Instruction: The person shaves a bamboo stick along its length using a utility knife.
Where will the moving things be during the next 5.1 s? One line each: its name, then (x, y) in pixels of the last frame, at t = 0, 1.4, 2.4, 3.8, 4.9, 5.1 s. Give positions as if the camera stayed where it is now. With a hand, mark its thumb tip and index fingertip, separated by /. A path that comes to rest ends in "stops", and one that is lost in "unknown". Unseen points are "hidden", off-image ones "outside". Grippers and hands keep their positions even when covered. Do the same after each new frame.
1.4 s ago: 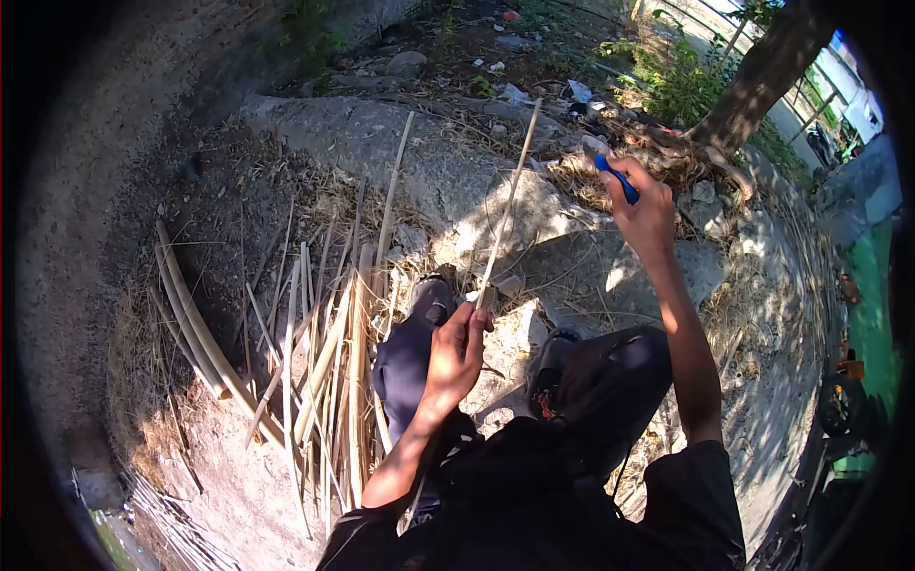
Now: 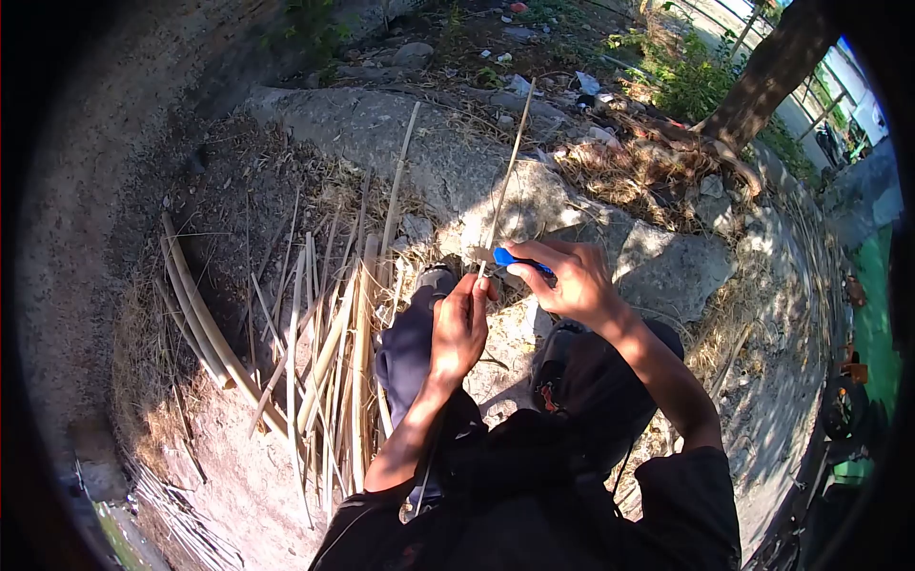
thin bamboo stick: (482, 271) (486, 274) (464, 365) (557, 241) stops
blue utility knife: (518, 261) (527, 259) (657, 162) (621, 186) stops
left hand: (481, 279)/(489, 299) (486, 289)/(494, 309) (462, 391)/(464, 400) (544, 253)/(570, 266) (550, 251)/(566, 271) (552, 253)/(568, 275)
right hand: (517, 267)/(511, 248) (526, 269)/(524, 248) (650, 148)/(655, 146) (573, 208)/(584, 186) stops

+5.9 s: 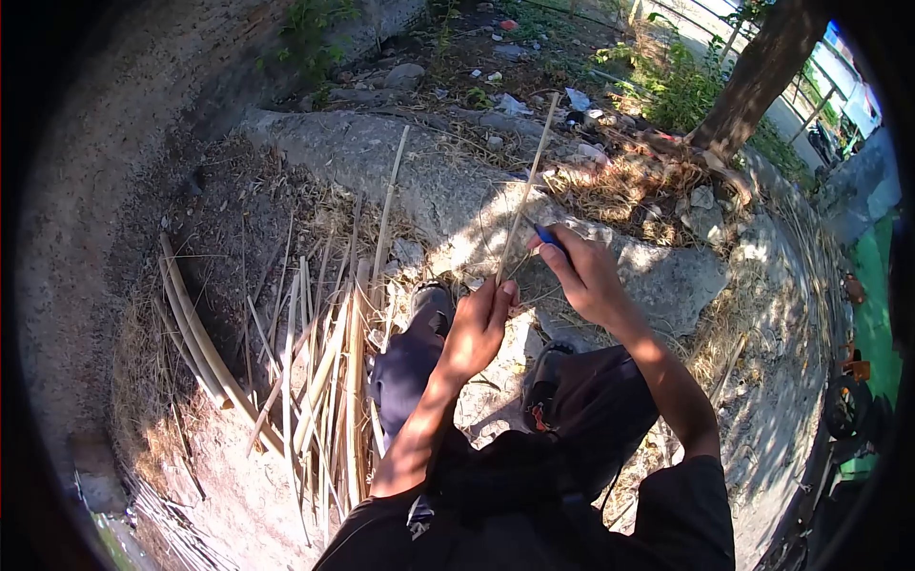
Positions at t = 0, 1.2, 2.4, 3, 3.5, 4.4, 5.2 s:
thin bamboo stick: (500, 271) (504, 271) (592, 216) (498, 98) (622, 139) (642, 201) (563, 205)
blue utility knife: (549, 238) (551, 229) (537, 225) (440, 177) (458, 181) (485, 219) (537, 205)
left hand: (507, 285)/(511, 303) (511, 282)/(508, 285) (540, 256)/(541, 251) (469, 187)/(486, 183) (484, 188)/(503, 186) (493, 233)/(494, 239) (529, 217)/(526, 225)
right hand: (538, 254)/(541, 238) (545, 241)/(541, 240) (620, 216)/(623, 196) (611, 210)/(607, 214) (578, 208)/(575, 205) (662, 196)/(664, 191) (584, 224)/(581, 213)

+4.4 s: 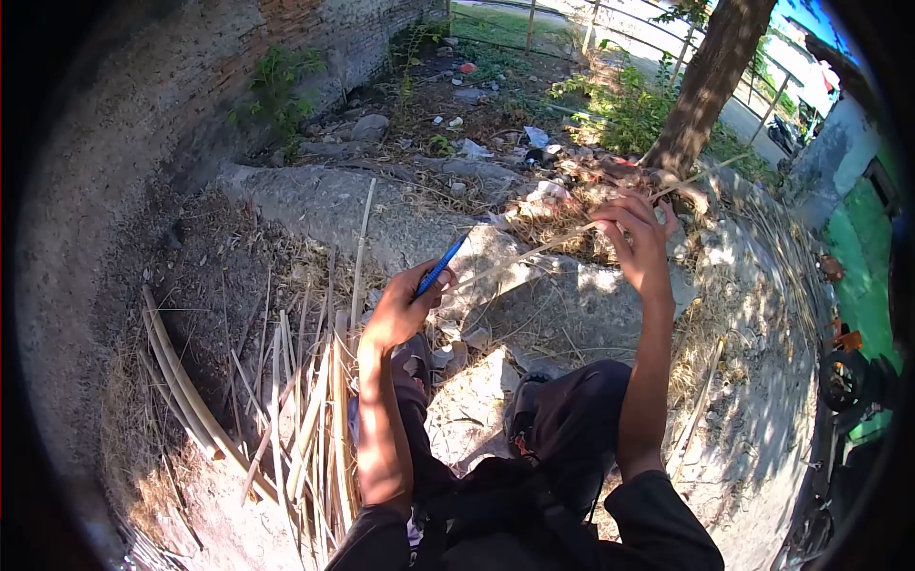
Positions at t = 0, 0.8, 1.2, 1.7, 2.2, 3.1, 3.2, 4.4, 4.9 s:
thin bamboo stick: (579, 231) (504, 245) (516, 240) (508, 241) (498, 250) (501, 257) (504, 257) (515, 258) (525, 259)
blue utility knife: (440, 266) (481, 248) (486, 249) (475, 251) (467, 257) (447, 248) (444, 247) (473, 246) (479, 242)
left hand: (448, 277)/(451, 282) (474, 260)/(474, 267) (489, 263)/(478, 259) (481, 259)/(470, 264) (474, 257)/(460, 265) (461, 248)/(441, 263) (461, 247)/(443, 262) (482, 255)/(462, 263) (486, 246)/(466, 261)
right hand: (599, 224)/(601, 219) (523, 260)/(521, 251) (532, 258)/(525, 239) (527, 262)/(516, 240) (521, 268)/(507, 248) (522, 279)/(506, 253) (523, 278)/(507, 251) (531, 274)/(516, 248) (534, 273)/(523, 248)

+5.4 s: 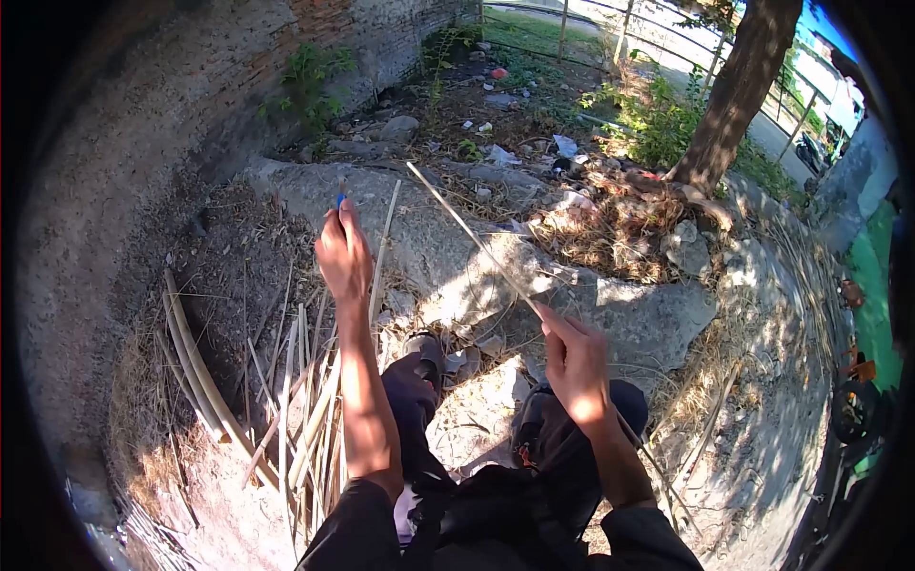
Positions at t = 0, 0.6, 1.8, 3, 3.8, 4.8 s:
thin bamboo stick: (540, 314) (519, 266) (529, 265) (522, 262) (526, 292) (521, 269)
blue utility knife: (339, 204) (482, 258) (478, 263) (495, 272) (380, 230) (466, 247)
left hand: (345, 203)/(354, 226) (487, 264)/(470, 277) (483, 267)/(466, 281) (506, 277)/(481, 289) (384, 229)/(390, 253) (476, 252)/(456, 259)
right hand: (554, 329)/(543, 302) (538, 286)/(524, 260) (548, 290)/(534, 260) (537, 282)/(531, 262) (542, 308)/(531, 287) (537, 283)/(526, 263)

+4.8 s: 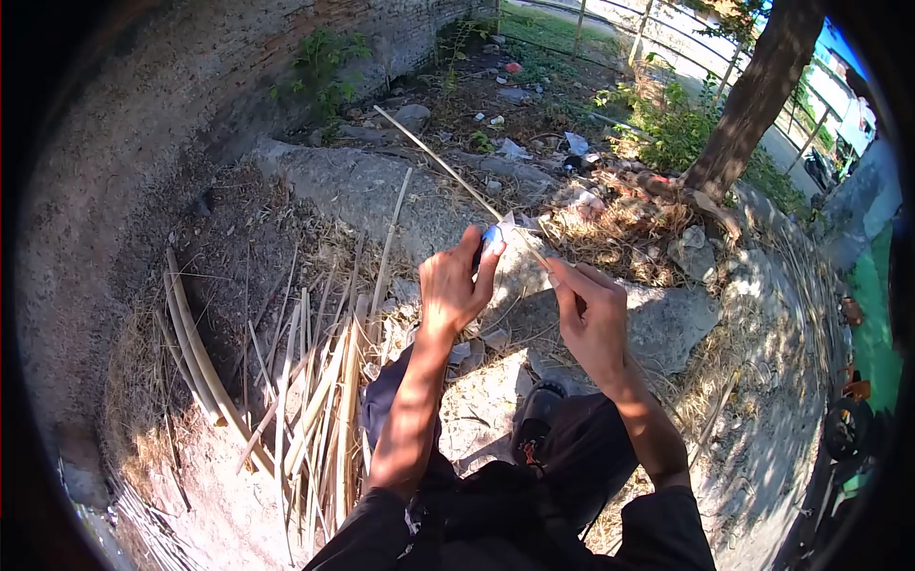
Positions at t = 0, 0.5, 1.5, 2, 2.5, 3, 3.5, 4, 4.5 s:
thin bamboo stick: (546, 264) (578, 269) (560, 256) (565, 255) (575, 261) (579, 259) (571, 274) (582, 276) (663, 307)
blue utility knife: (489, 238) (391, 209) (509, 236) (511, 228) (346, 207) (479, 234) (460, 215) (403, 197) (386, 207)
left hand: (500, 244)/(478, 250) (399, 210)/(401, 232) (515, 241)/(495, 256) (516, 234)/(496, 246) (349, 206)/(362, 230) (486, 240)/(466, 251) (468, 218)/(451, 234) (409, 199)/(400, 218) (381, 206)/(387, 229)
right hand: (562, 279)/(552, 258) (590, 281)/(586, 262) (574, 269)/(563, 247) (574, 270)/(567, 249) (596, 277)/(584, 255) (597, 275)/(586, 252) (591, 289)/(580, 266) (609, 292)/(592, 270) (675, 328)/(666, 303)

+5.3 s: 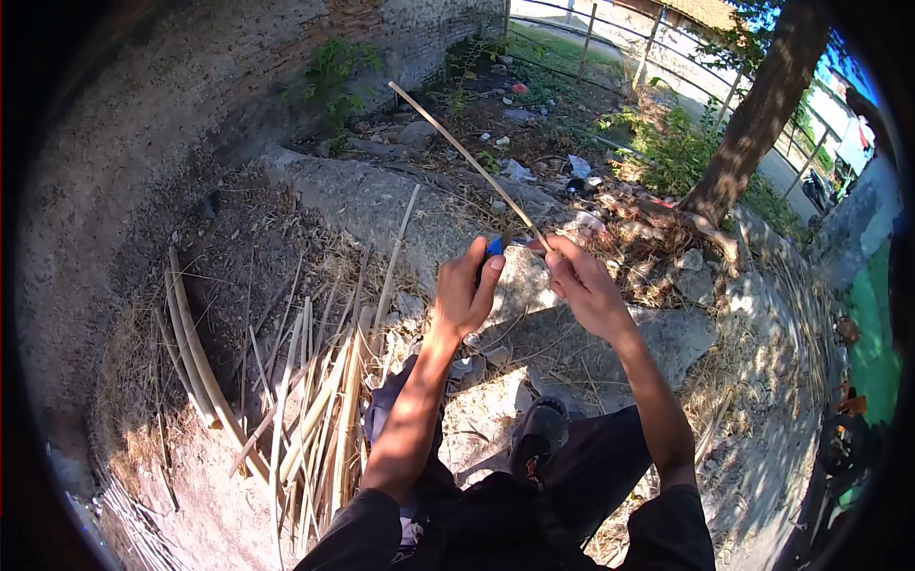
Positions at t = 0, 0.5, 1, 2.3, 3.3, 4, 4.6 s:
thin bamboo stick: (548, 248) (533, 250) (543, 259) (422, 357) (552, 372) (503, 356) (519, 352)
blue utility knife: (493, 248) (505, 262) (505, 250) (433, 366) (411, 300) (481, 360) (495, 346)
left hand: (500, 256)/(487, 266) (514, 269)/(496, 272) (513, 256)/(491, 264) (446, 372)/(429, 373) (416, 305)/(414, 316) (492, 364)/(478, 359) (501, 355)/(482, 351)
right hand: (552, 254)/(547, 262) (542, 250)/(538, 281) (551, 257)/(555, 283) (434, 363)/(443, 377) (562, 382)/(548, 400) (511, 364)/(508, 380) (527, 357)/(516, 375)

